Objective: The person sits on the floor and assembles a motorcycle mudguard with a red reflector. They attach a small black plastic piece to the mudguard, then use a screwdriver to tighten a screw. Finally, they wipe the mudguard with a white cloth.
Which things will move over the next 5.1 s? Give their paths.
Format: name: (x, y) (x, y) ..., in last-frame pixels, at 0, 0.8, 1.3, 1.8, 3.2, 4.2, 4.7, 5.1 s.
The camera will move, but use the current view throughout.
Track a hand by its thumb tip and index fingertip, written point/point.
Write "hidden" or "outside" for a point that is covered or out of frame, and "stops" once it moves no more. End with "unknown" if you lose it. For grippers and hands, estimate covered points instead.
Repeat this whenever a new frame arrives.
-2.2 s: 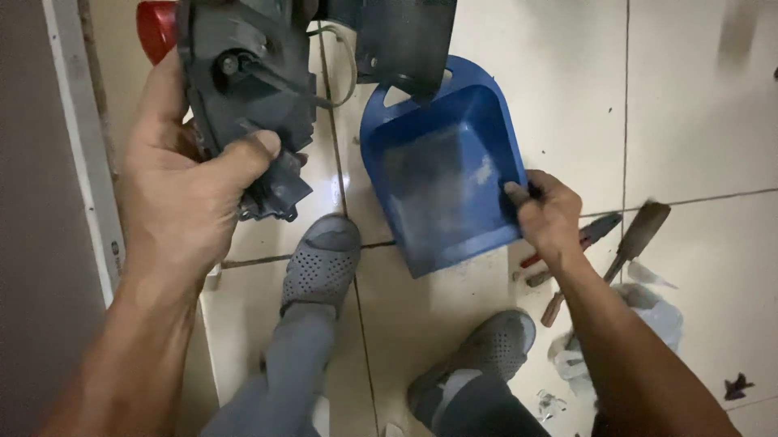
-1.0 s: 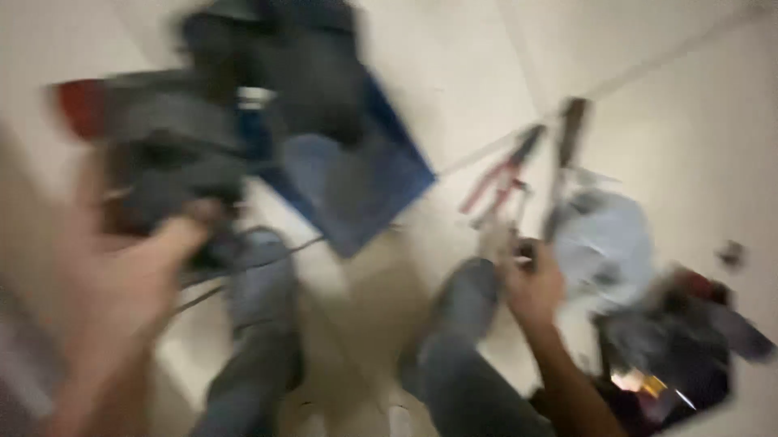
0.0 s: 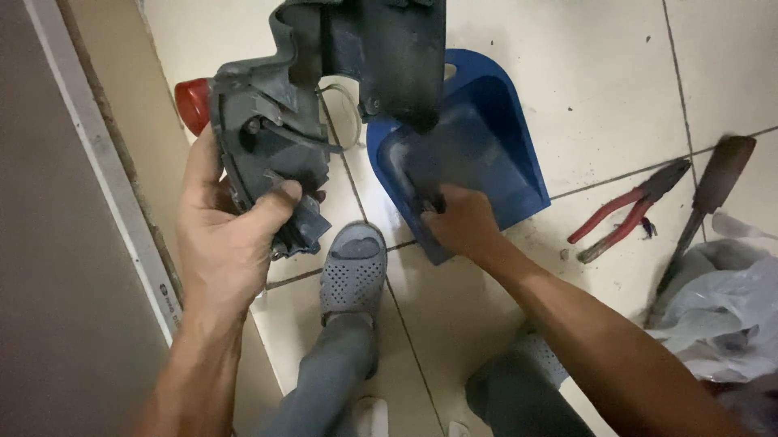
black plastic mudguard with red reflector: (310, 109) (405, 110) (667, 255) (685, 311) (693, 327) (668, 320) (684, 325) (671, 317)
small brown-handled screwdriver: (432, 204) (499, 274) outside outside outside outside outside outside
left hand: (293, 182)/(248, 111) (359, 215)/(316, 115) (519, 340)/(522, 213) (557, 371)/(577, 242) (577, 376)/(589, 256) (582, 369)/(587, 257) (548, 370)/(587, 262) (552, 359)/(577, 261)
right hand: (427, 215)/(439, 215) (506, 299)/(520, 292) outside outside outside outside outside outside

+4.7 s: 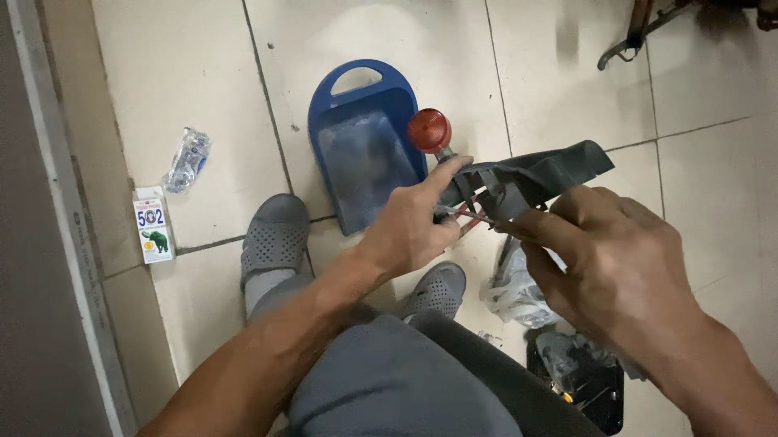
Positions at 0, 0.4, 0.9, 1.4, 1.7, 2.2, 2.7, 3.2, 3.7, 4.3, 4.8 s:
black plastic mudguard with red reflector: (511, 182) (505, 180) (427, 100) (413, 94) (428, 98) (423, 107) (419, 114) (594, 129) outside (682, 355) (612, 339)
small brown-handled screwdriver: (496, 223) (521, 213) (441, 239) (396, 216) (390, 227) stops
small white glue bottle: (540, 217) (540, 217) (540, 217) (540, 217) (540, 217) (541, 219) (542, 217) (694, 255) outside outside (570, 409)
left hand: (450, 225)/(469, 159) (451, 221)/(465, 157) (368, 153)/(372, 70) (384, 144)/(373, 76) (396, 145)/(395, 78) (389, 152)/(375, 82) (387, 158)/(378, 88) (487, 183)/(522, 89) (747, 351)/outside (544, 409)/(573, 304) (519, 389)/(530, 296)
right hand: (531, 233)/(516, 220) (544, 231)/(539, 212) (445, 247)/(448, 233) (405, 225)/(412, 218) (533, 230)/(539, 233) (537, 213)/(548, 224) (534, 215)/(533, 231) (651, 263)/(660, 253) outside outside/(660, 434) (608, 419)/(602, 400)

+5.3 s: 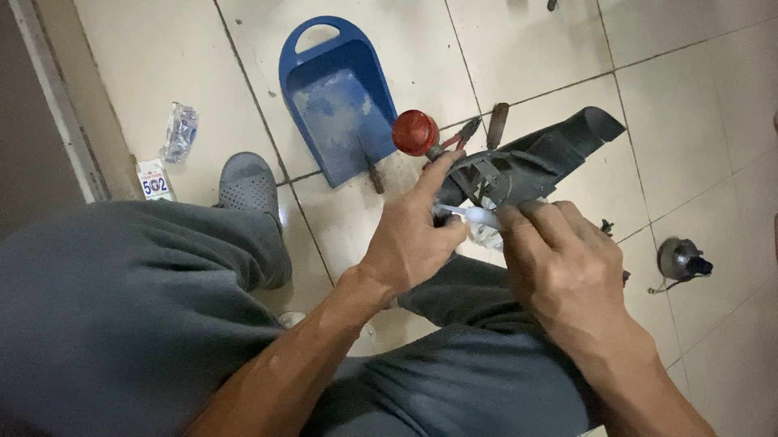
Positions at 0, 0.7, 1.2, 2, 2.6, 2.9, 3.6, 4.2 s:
right hand: (517, 219)/(501, 211) (517, 222)/(509, 212) (518, 212)/(507, 206) (522, 210)/(503, 201) (517, 210)/(507, 201) (524, 202)/(504, 201) (506, 205)/(492, 202) (514, 201)/(493, 198)

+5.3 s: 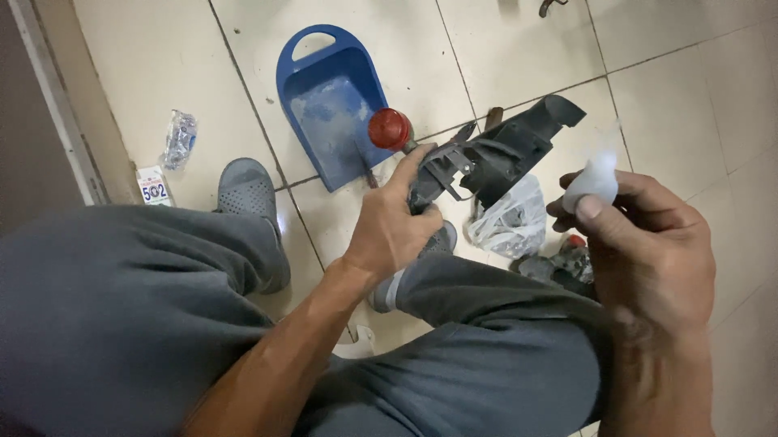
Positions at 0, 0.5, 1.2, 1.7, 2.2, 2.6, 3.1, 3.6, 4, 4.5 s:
black plastic mudguard with red reflector: (486, 158) (484, 157) (483, 157) (482, 156) (480, 156) (478, 155) (474, 150) (472, 150) (473, 145) (443, 108)
small white glue bottle: (592, 185) (585, 188) (586, 189) (622, 178) (629, 179) (626, 180) (628, 183) (624, 181) (626, 181) (637, 180)
left hand: (430, 210)/(432, 145) (431, 209)/(433, 145) (433, 209)/(431, 144) (437, 206)/(428, 145) (432, 205)/(428, 143) (430, 205)/(426, 141) (429, 204)/(420, 140) (433, 202)/(420, 142) (430, 201)/(417, 138) (414, 176)/(400, 137)
right hand: (581, 207)/(585, 184) (576, 209)/(579, 184) (573, 210)/(579, 186) (605, 201)/(608, 182) (610, 197)/(614, 182) (607, 198)/(613, 181) (607, 203)/(612, 188) (603, 202)/(610, 186) (607, 204)/(611, 188) (623, 198)/(619, 189)

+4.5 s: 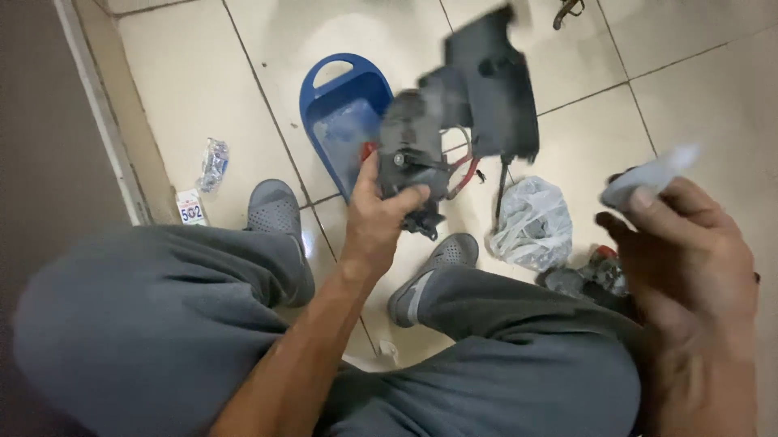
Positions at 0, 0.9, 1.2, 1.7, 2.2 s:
black plastic mudguard with red reflector: (450, 121) (352, 76) (328, 67) (316, 75) (357, 65)
small white glue bottle: (644, 180) (479, 158) (456, 148) (439, 151) (438, 142)
left hand: (424, 186)/(410, 150) (348, 155)/(314, 117) (333, 156)/(306, 121) (331, 157)/(302, 122) (353, 156)/(328, 114)
right hand: (633, 199)/(629, 191) (474, 166)/(481, 159) (450, 153)/(454, 160) (437, 153)/(434, 147) (470, 141)/(471, 141)

